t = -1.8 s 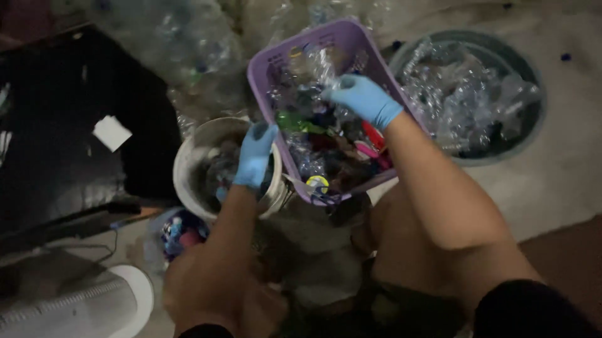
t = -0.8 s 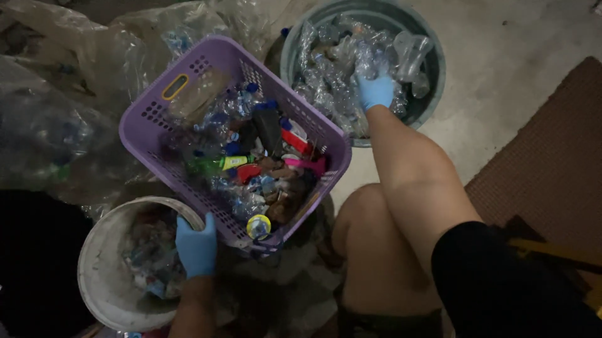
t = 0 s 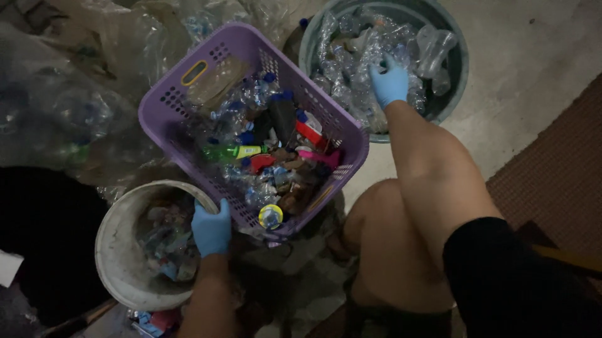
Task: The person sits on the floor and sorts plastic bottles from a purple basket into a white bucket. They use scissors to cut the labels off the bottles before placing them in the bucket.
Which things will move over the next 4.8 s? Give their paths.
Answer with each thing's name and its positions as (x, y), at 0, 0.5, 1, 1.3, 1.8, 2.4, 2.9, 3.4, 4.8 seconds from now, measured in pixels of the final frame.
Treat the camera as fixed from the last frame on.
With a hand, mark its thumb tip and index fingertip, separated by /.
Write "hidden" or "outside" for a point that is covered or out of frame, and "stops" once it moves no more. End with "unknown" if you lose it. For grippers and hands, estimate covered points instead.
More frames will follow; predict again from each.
clear plastic water bottle: hidden (232, 124) (232, 124) (232, 124) (219, 127) (222, 197) (238, 195) (213, 182) (160, 256)
blue and white bottle label: hidden hidden (217, 137) (217, 137) (204, 136) (205, 222) (236, 199) (215, 178) (139, 261)
dark-handled scissors: (262, 236) (262, 236) (262, 236) (262, 236) (262, 236) (262, 236) (262, 236) (262, 236) (262, 213)
left hand: (222, 203)/(212, 208) (225, 201)/(211, 203) (227, 201)/(215, 208) (226, 200)/(215, 204) (222, 201)/(205, 198) (218, 244)/(141, 222) (258, 294)/(229, 241) (215, 257)/(179, 235) (139, 280)/(152, 255)
right hand: (372, 65)/(384, 53) (306, 73)/(302, 55) (250, 138)/(250, 126) (237, 149)/(248, 146) (219, 136)/(236, 130) (226, 211)/(255, 203) (209, 146)/(222, 157) (211, 129)/(222, 132) (272, 213)/(278, 205)

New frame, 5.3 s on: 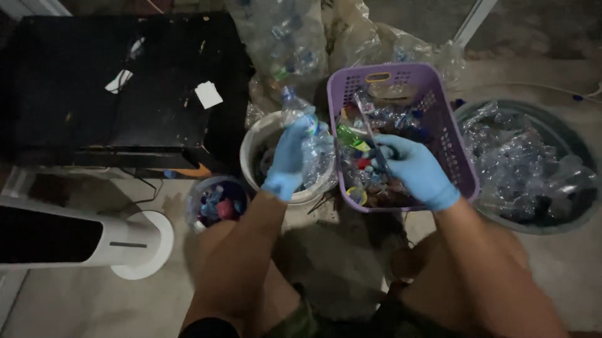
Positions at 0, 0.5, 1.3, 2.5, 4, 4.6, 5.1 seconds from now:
clear plastic water bottle: (308, 133) (310, 128) (298, 142) (292, 139) (336, 138) stops
blue and white bottle label: (306, 122) (306, 114) (295, 134) (286, 127) (330, 133) stops
dark-handled scissors: (374, 143) (351, 166) (338, 178) (352, 194) hidden hidden hidden
left hand: (307, 121)/(317, 117) (310, 106)/(315, 104) (295, 131)/(297, 126) (290, 116)/(291, 114) (342, 149)/(325, 138) (331, 144)/(324, 144) (321, 141)/(316, 144)
right hand: (372, 161)/(372, 140) (351, 177)/(340, 176) (341, 192)/(329, 190) (361, 206)/(363, 204) (333, 168)/(345, 118) (331, 170)/(342, 127) (329, 170)/(345, 124)

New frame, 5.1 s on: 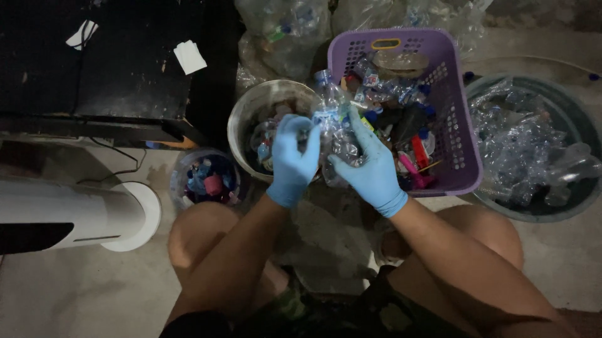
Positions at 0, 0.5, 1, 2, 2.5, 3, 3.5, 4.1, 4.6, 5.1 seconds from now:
clear plastic water bottle: (336, 124) (346, 127) (340, 130) (336, 134) (338, 130) (333, 125) (354, 101) (357, 96) (338, 140) (333, 143)
blue and white bottle label: (327, 116) (331, 124) (341, 122) (322, 122) (317, 126) (308, 116) (304, 122) hidden hidden hidden
left hand: (320, 124)/(314, 128) (303, 122)/(303, 128) (333, 128)/(316, 122) (317, 124)/(310, 125) (309, 118)/(307, 119) (314, 121)/(303, 117) (296, 107)/(298, 102) (274, 94)/(264, 96) (280, 105)/(347, 70) (330, 114)/(352, 103)
right hand: (327, 158)/(349, 107) (329, 172)/(364, 107) (327, 172)/(344, 120) (328, 171)/(337, 120) (349, 162)/(324, 135) (343, 136)/(351, 102) (329, 146)/(367, 96) (339, 143)/(354, 108) (367, 161)/(317, 147) (343, 165)/(317, 178)

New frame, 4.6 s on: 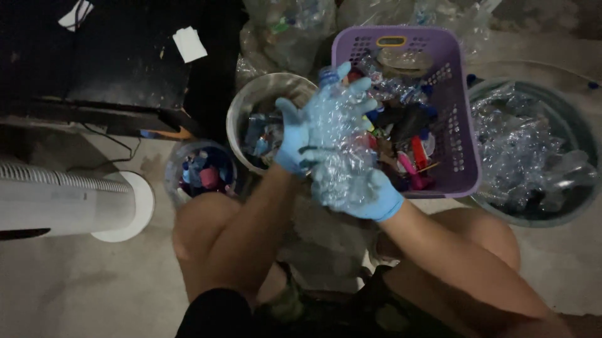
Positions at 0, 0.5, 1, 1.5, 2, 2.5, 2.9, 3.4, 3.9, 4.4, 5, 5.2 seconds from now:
clear plastic water bottle: (339, 139) (332, 142) (326, 133) (341, 133) (360, 156) (345, 155) (337, 128) (343, 132) (338, 131) (385, 98) (537, 142) (525, 152)
left hand: (281, 100)/(351, 67) (333, 112)/(355, 101) (341, 99)/(331, 107) (364, 124)/(347, 109) (299, 124)/(390, 112) (355, 124)/(386, 101) (359, 109)/(351, 97) (368, 117)/(351, 105) (358, 116)/(346, 113) (358, 95)/(334, 68) (334, 123)/(319, 119) (328, 125)/(315, 122)
right hand: (368, 162)/(317, 145) (343, 165)/(316, 177) (315, 158)/(314, 154) (330, 165)/(347, 147) (356, 198)/(327, 174) (364, 189)/(336, 176) (323, 157)/(330, 150) (332, 155)/(341, 163) (332, 156)/(341, 161) (394, 140)/(402, 109) (547, 141)/(560, 151) (525, 157)/(530, 166)

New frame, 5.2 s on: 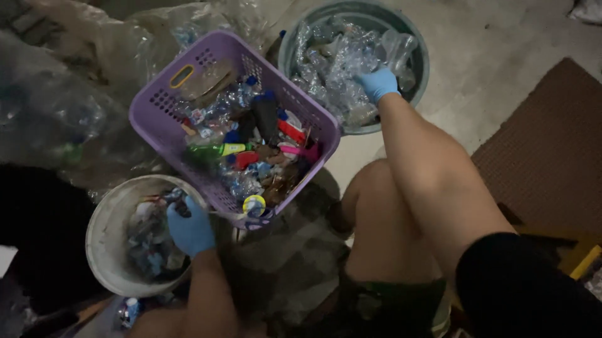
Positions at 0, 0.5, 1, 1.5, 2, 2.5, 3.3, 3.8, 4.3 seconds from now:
clear bottle with blue label: (242, 182) (242, 182) (242, 182) (242, 182) (235, 184) (231, 182) (185, 196) (163, 240) (166, 211)
left hand: (187, 199)/(178, 203) (187, 198)/(181, 203) (191, 198)/(196, 206) (189, 198)/(188, 198) (185, 198)/(185, 199) (192, 195)/(185, 199) (168, 217)/(164, 207) (126, 227)/(123, 213) (141, 199)/(133, 187)
right hand: (353, 77)/(366, 77) (369, 103)/(375, 105) (341, 62)/(345, 50) (255, 161)/(253, 149) (252, 196)/(253, 183) (243, 191)/(248, 180) (219, 197)/(192, 181) (185, 274)/(157, 223) (191, 235)/(180, 217)

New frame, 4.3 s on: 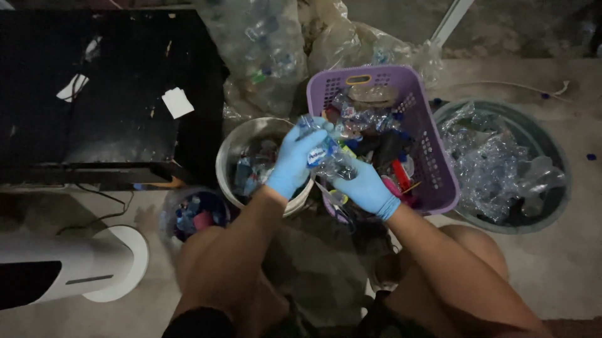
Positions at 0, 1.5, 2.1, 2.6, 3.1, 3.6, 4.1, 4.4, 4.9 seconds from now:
dark-handled scissors: (337, 205) (337, 205) (338, 204) (341, 192) (349, 149) (341, 167) (340, 165) (339, 167) (339, 171)
clear bottle with blue label: (325, 153) (321, 138) (298, 136) (300, 132) (295, 126) (297, 128) (307, 129) stops
left hand: (326, 133)/(324, 122) (329, 138)/(323, 129) (306, 130)/(300, 125) (309, 131)/(309, 124) (309, 131)/(295, 112) (315, 140)/(295, 116) (320, 146)/(292, 110) stops
right hand: (330, 181)/(330, 163) (319, 190)/(316, 176) (349, 215)/(350, 209) (354, 205)/(355, 205) (365, 165)/(335, 156) (362, 183)/(331, 175) (341, 177)/(327, 173) (337, 180)/(327, 172) (335, 185)/(329, 178)

